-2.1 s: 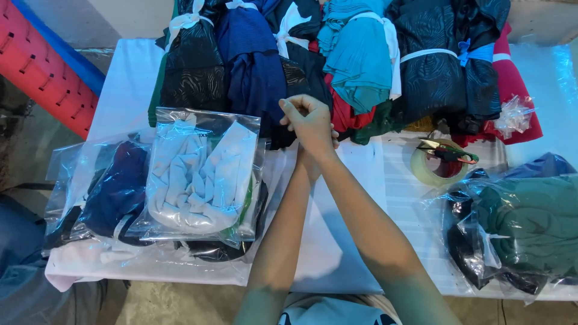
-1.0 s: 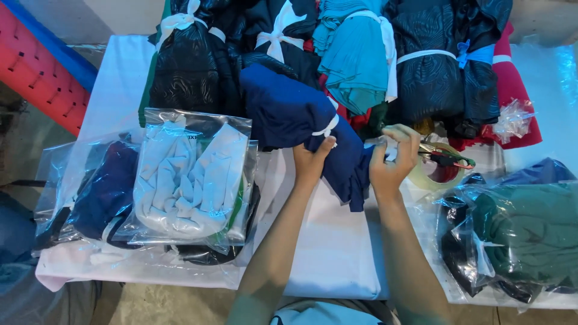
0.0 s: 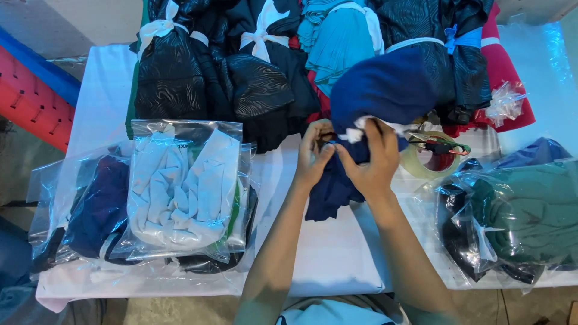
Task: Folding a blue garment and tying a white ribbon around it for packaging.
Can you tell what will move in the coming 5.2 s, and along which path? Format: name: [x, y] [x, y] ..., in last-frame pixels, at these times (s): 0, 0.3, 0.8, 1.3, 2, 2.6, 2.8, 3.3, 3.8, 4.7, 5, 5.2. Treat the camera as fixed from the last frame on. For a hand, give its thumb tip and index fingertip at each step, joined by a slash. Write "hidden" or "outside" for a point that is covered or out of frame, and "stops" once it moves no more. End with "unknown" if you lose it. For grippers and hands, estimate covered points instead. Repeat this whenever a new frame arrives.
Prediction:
navy blue garment: [359, 131] [346, 134] [350, 143] [350, 146] [347, 152] [345, 155] [344, 154] [347, 156] [345, 156] [348, 160] [347, 162] [349, 154]
white ribbon: [356, 132] [349, 118] [346, 127] [351, 128] [353, 133] [334, 137] [328, 136] [343, 138] [344, 136] [357, 139] [354, 135] [360, 130]
left hand: [326, 138]/[330, 132] [337, 134]/[328, 120] [343, 139]/[335, 123] [343, 139]/[328, 122] [338, 141]/[345, 131] [312, 126]/[316, 132] [289, 125]/[299, 122] [332, 134]/[326, 129] [330, 135]/[337, 129] [337, 142]/[352, 127] [334, 148]/[348, 133] [333, 136]/[340, 126]
right hand: [344, 141]/[375, 121] [359, 131]/[357, 113] [377, 132]/[370, 124] [371, 133]/[365, 129] [352, 140]/[348, 135] [352, 142]/[342, 134] [353, 142]/[344, 134] [357, 141]/[350, 133] [357, 139]/[348, 135] [349, 143]/[338, 139] [356, 142]/[352, 124] [365, 142]/[377, 121]

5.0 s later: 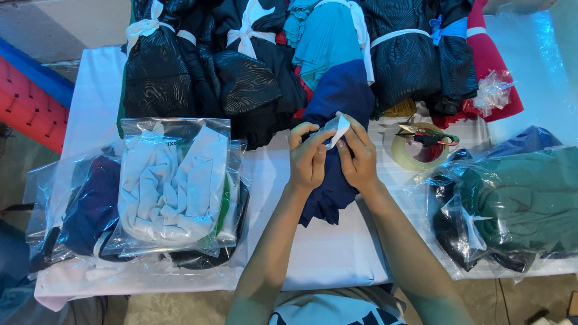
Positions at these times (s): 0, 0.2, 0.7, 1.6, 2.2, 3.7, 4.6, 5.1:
white ribbon: [338, 128] [345, 123] [350, 121] [347, 123] [333, 133] [330, 133] [307, 130] [319, 126]
left hand: [320, 142]/[333, 127] [320, 130]/[325, 120] [315, 128]/[321, 118] [310, 128]/[312, 129] [305, 128]/[307, 125] [316, 134]/[319, 138] [269, 119]/[270, 115] [303, 122]/[308, 119]
right hand: [342, 136]/[337, 118] [353, 136]/[363, 114] [362, 135]/[383, 109] [364, 135]/[386, 109] [339, 138]/[339, 136] [336, 137]/[331, 134] [388, 121]/[373, 123] [332, 141]/[338, 125]

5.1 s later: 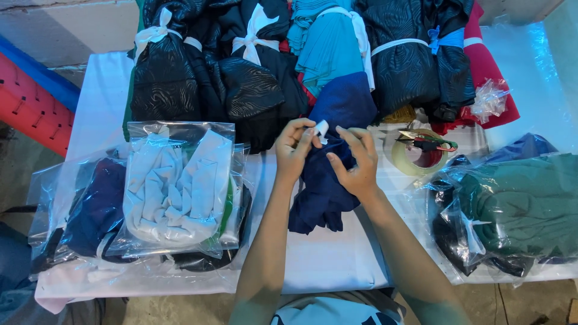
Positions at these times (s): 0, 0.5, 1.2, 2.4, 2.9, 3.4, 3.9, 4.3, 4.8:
navy blue garment: [329, 153] [329, 153] [329, 153] [329, 153] [329, 153] [333, 156] [335, 159] [336, 162] [312, 149]
white ribbon: [321, 130] [348, 140] [325, 141] [335, 120] [346, 40] [353, 38] stops
left hand: [305, 126]/[310, 123] [312, 135]/[316, 134] [324, 145]/[327, 134] [298, 129]/[302, 139] [278, 125]/[284, 114] [328, 141]/[310, 122] [322, 141]/[324, 119] [325, 139]/[326, 119] [294, 129]/[302, 121]
right hand: [334, 145]/[340, 129] [376, 127]/[372, 133] [331, 147]/[331, 138] [380, 105]/[372, 105] [382, 38]/[377, 31] [383, 108]/[377, 105] [355, 121]/[359, 101] [346, 123]/[354, 106] [315, 145]/[328, 116]

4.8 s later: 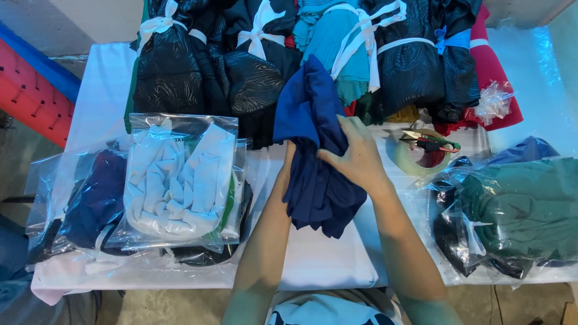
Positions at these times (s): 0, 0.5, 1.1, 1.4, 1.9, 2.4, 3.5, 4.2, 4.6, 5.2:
navy blue garment: [318, 146] [322, 149] [321, 154] [328, 152] [334, 155] [328, 160] [353, 155] [331, 167] [339, 176] [370, 161]
left hand: [298, 126]/[306, 118] [270, 114]/[285, 112] [291, 132]/[281, 127] [294, 124]/[278, 126] [265, 119]/[278, 116] [297, 114]/[282, 112] [329, 128]/[330, 105] [303, 121]/[305, 121] [339, 116]/[334, 100] [336, 148]/[351, 145]
right hand: [321, 143]/[334, 114] [371, 126]/[372, 109] [325, 148]/[335, 141] [388, 121]/[387, 119] [413, 114]/[410, 107] [352, 129]/[356, 121] [379, 120]/[369, 109] [356, 182]/[345, 154] [356, 139]/[341, 121] [385, 125]/[384, 113]

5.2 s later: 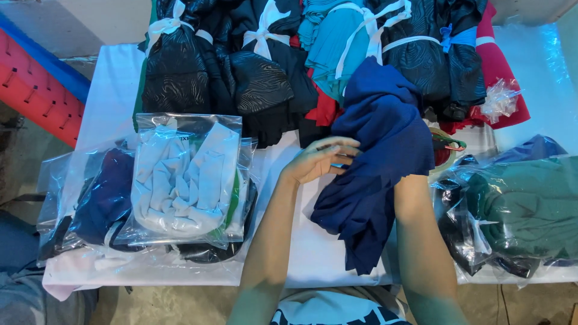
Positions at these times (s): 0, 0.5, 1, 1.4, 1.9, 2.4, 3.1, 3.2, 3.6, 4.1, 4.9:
navy blue garment: [375, 161] [340, 173] [341, 173] [340, 174] [338, 176] [341, 167] [338, 176] [338, 176] [346, 182] [334, 173] [335, 177]
left hand: [340, 147]/[355, 144] [308, 126]/[320, 115] [315, 135]/[320, 120] [314, 136]/[310, 119] [314, 135]/[300, 113] [295, 96]/[294, 107] [306, 127]/[301, 116] [312, 128]/[306, 113] [366, 135]/[368, 107] [291, 135]/[303, 128] [282, 116]/[285, 114]
right hand: [389, 125]/[388, 113] [336, 137]/[347, 111] [336, 134]/[333, 127] [337, 125]/[331, 118] [365, 124]/[355, 101] [386, 87]/[398, 69] [312, 146]/[322, 143] [317, 142]/[326, 142] [354, 123]/[350, 123] [320, 117]/[308, 108] [333, 121]/[337, 121]

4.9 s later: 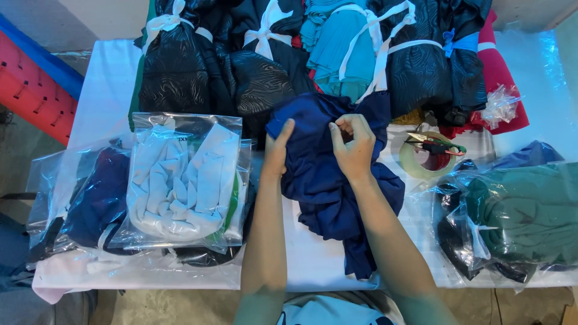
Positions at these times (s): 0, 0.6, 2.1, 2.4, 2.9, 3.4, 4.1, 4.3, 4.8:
left hand: [282, 116]/[285, 114] [326, 134]/[329, 136] [286, 117]/[290, 113] [306, 121]/[303, 118] [322, 126]/[317, 148] [319, 133]/[318, 117] [320, 130]/[321, 123] [319, 133]/[318, 126] [323, 134]/[323, 131]
right hand: [334, 122]/[338, 123] [329, 123]/[331, 133] [376, 136]/[382, 137] [325, 136]/[323, 135] [325, 131]/[328, 136] [329, 129]/[326, 130] [334, 133]/[327, 133] [335, 133]/[328, 134] [335, 134]/[331, 141]

